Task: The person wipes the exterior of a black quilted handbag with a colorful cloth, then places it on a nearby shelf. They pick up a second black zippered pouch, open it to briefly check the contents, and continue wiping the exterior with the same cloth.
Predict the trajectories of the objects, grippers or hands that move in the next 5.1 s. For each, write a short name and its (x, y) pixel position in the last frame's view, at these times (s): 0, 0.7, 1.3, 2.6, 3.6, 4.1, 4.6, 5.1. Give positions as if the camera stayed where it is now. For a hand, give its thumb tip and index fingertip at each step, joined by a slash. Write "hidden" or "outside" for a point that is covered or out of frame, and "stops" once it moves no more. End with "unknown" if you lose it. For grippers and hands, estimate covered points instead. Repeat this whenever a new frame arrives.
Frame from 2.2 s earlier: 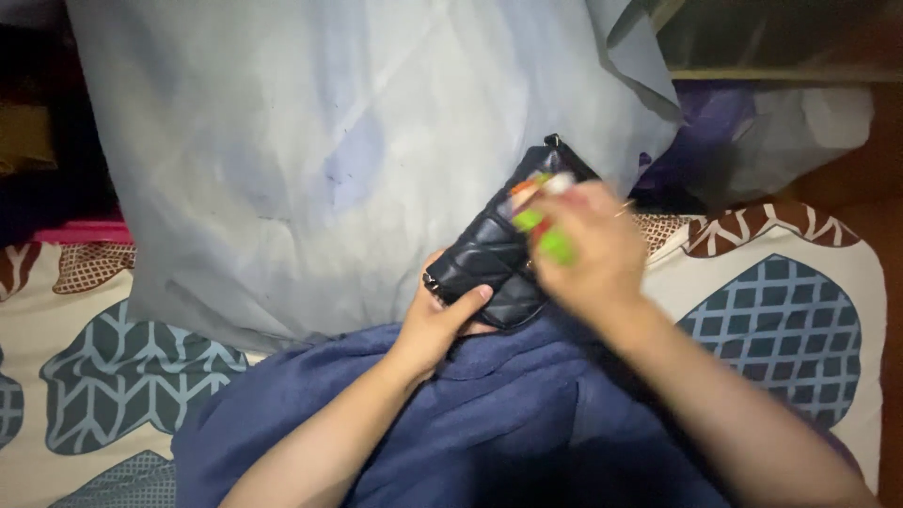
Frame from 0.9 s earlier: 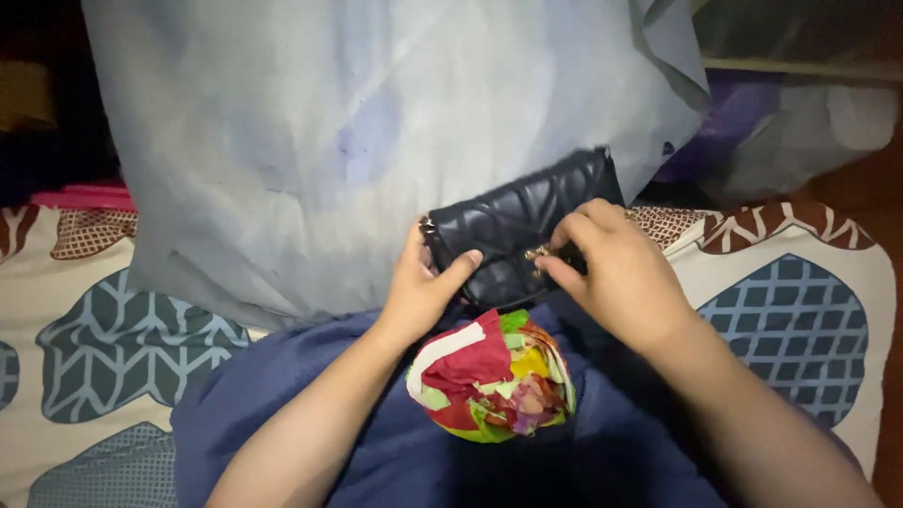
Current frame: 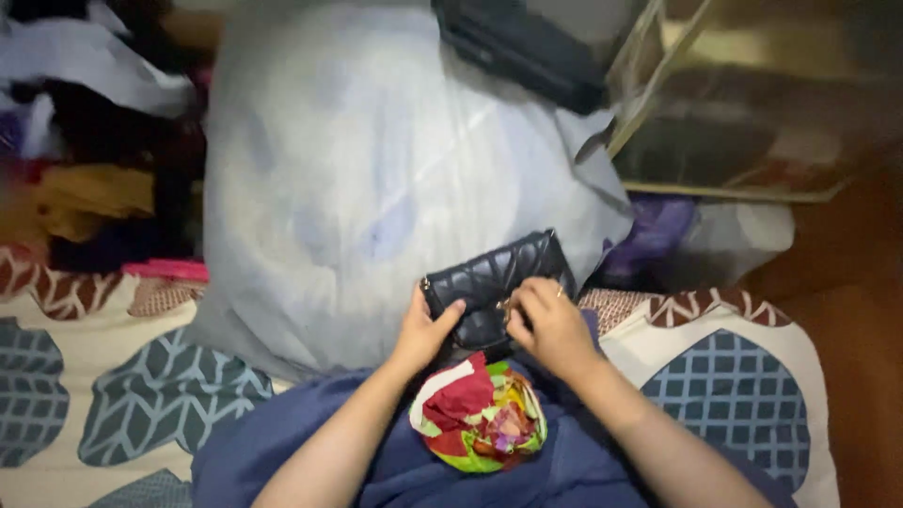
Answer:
black quilted handbag: (497, 289) (494, 284) (507, 282) (500, 310) (475, 304) (475, 307) (487, 313) (536, 12)
left hand: (461, 300)/(444, 283) (461, 301)/(444, 285) (478, 324)/(454, 302) (505, 363)/(462, 307) (426, 302)/(437, 285) (414, 284)/(442, 280) (452, 295)/(426, 278) (477, 77)/(425, 21)
right hand: (514, 311)/(514, 305) (510, 305)/(513, 293) (531, 302)/(530, 295) (526, 323)/(526, 319) (509, 326)/(511, 320) (505, 323)/(494, 320) (591, 191)/(602, 152) (547, 71)/(616, 7)

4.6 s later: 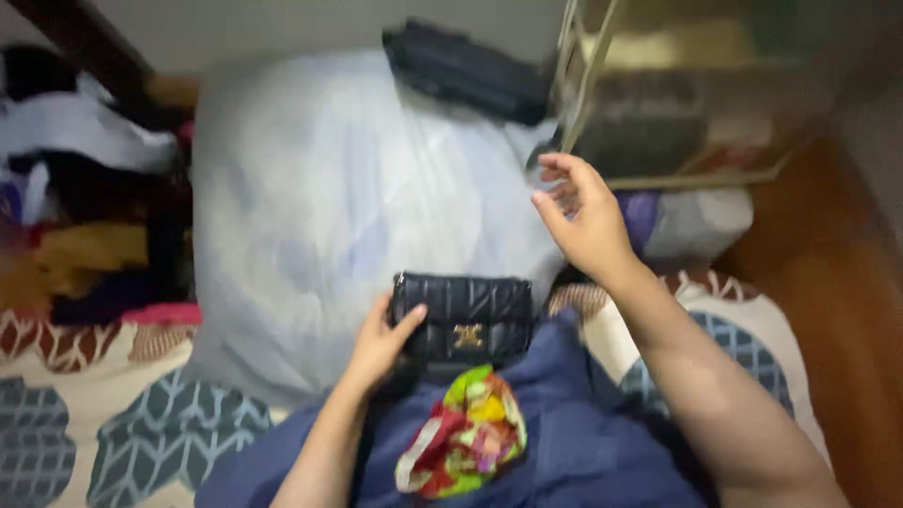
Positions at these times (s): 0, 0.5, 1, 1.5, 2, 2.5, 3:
black quilted handbag: (463, 319) (458, 60) outside outside outside outside outside
left hand: (426, 304)/(405, 292) (420, 107)/(370, 65) (513, 41)/(460, 13) (484, 44)/(475, 9) (465, 35)/(466, 3) (481, 5)/outside outside
right hand: (537, 197)/(542, 162) (495, 98)/(548, 39) (486, 103)/(503, 72) (497, 99)/(500, 104) (520, 77)/(573, 26) (533, 66)/(553, 52) (526, 71)/(552, 48)

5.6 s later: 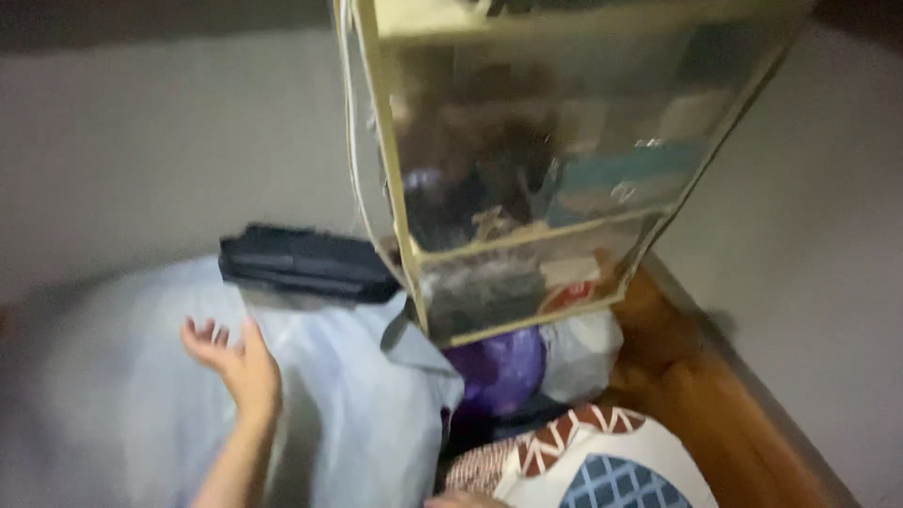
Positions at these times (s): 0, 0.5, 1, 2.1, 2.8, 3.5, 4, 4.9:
colorful cloth: hidden outside outside outside (422, 405) (457, 438) (389, 503) outside
black zippered pouch: (310, 265) (311, 279) (250, 431) (365, 485) (371, 497) outside (367, 475) outside
left hand: (251, 324)/(197, 323) (242, 257)/(254, 272) outside outside outside outside outside outside

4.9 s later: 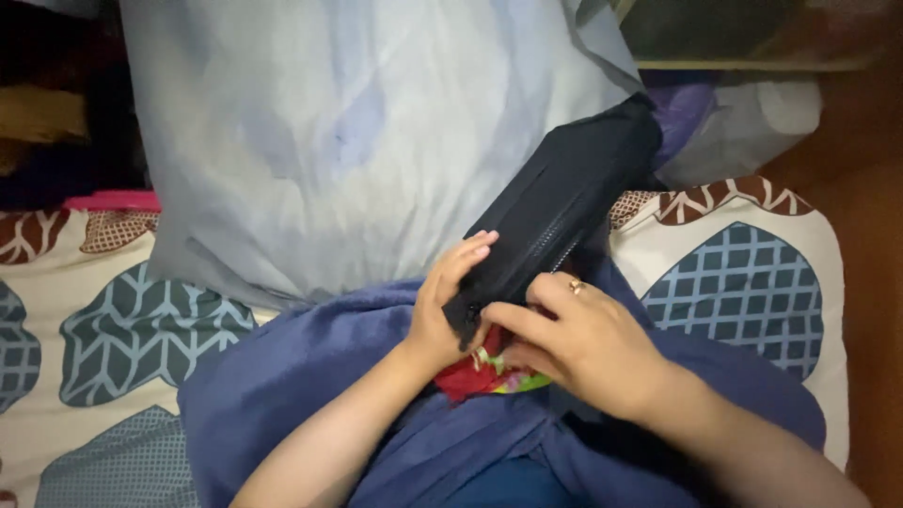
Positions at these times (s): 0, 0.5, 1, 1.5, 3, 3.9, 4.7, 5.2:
black zippered pouch: (556, 212) (562, 212) (571, 232) (547, 240) (491, 237) stops
stack of banknotes: hidden hidden hidden hidden (465, 242) (480, 230) (473, 229) (480, 232)
left hand: (498, 307)/(490, 256) (495, 303)/(512, 262) (503, 299)/(512, 259) (514, 311)/(506, 276) (465, 253)/(452, 253) (479, 247)/(450, 246) (465, 247)/(447, 245) (476, 255)/(449, 244)
right hand: (501, 360)/(491, 316) (506, 332)/(486, 329) (682, 129)/(680, 137) (542, 292)/(605, 221) (512, 266)/(478, 230) (510, 273)/(490, 238) (509, 268)/(473, 232) (511, 272)/(484, 238)

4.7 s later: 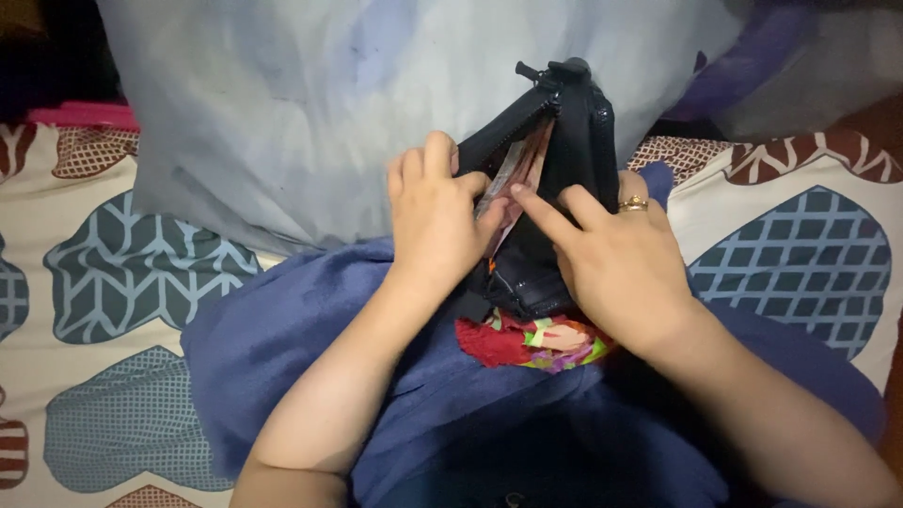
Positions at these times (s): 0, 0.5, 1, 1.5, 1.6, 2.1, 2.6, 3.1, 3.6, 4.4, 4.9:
black zippered pouch: (540, 195) (539, 195) (541, 195) (538, 195) (537, 195) (541, 197) (542, 198) (561, 200) (607, 208) (558, 279) (439, 181)
stack of banknotes: (518, 181) (525, 184) (528, 180) (513, 176) (512, 176) (525, 182) (530, 192) (544, 202) hidden hidden hidden
left hand: (504, 201)/(483, 196) (515, 211)/(485, 195) (526, 203)/(488, 198) (505, 198)/(480, 189) (505, 194)/(478, 188) (528, 202)/(488, 186) (503, 192)/(497, 190) (502, 203)/(521, 177) (563, 283)/(576, 212) (537, 283)/(596, 215) (283, 80)/(285, 47)
right hand: (559, 232)/(520, 186) (560, 237)/(532, 193) (562, 240)/(542, 191) (557, 234)/(520, 183) (555, 234)/(518, 184) (561, 239)/(543, 186) (561, 240)/(551, 201) (566, 239)/(552, 198) (683, 170)/(729, 78) (597, 328)/(599, 315) (652, 348)/(608, 330)

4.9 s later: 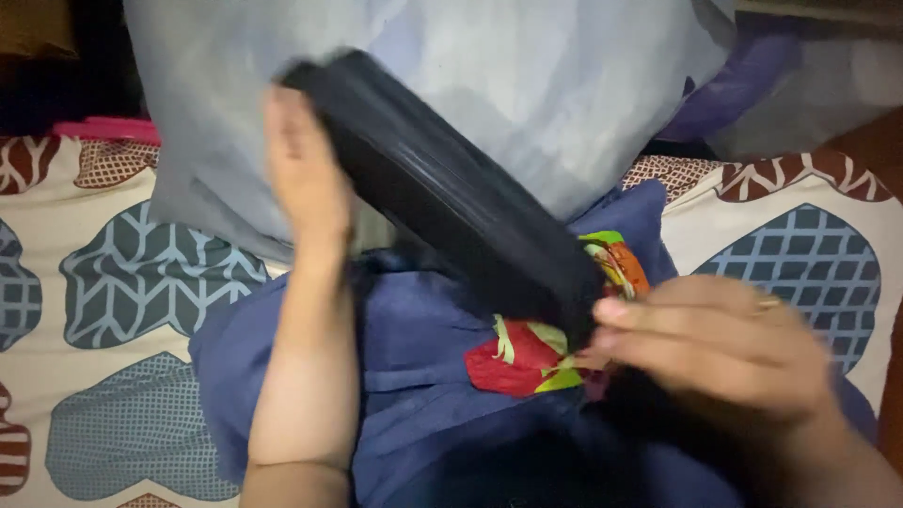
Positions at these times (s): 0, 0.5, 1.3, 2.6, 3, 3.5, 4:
colorful cloth: (543, 339) (534, 347) (536, 230) (545, 160) (624, 115) (549, 251) (673, 167)
black zippered pouch: (444, 198) (426, 67) (609, 141) (594, 150) (583, 153) (601, 148) (593, 155)
left hand: (303, 105)/(305, 75) (314, 106)/(324, 122) (477, 214)/(469, 209) (490, 214)/(480, 190) (472, 191)/(489, 176) (491, 195)/(472, 182) (510, 211)/(487, 187)
right hand: (640, 351)/(600, 336) (541, 353)/(524, 259) (548, 274)/(563, 218) (575, 168)/(565, 153) (610, 149)/(607, 112) (542, 269)/(517, 245) (694, 185)/(686, 155)

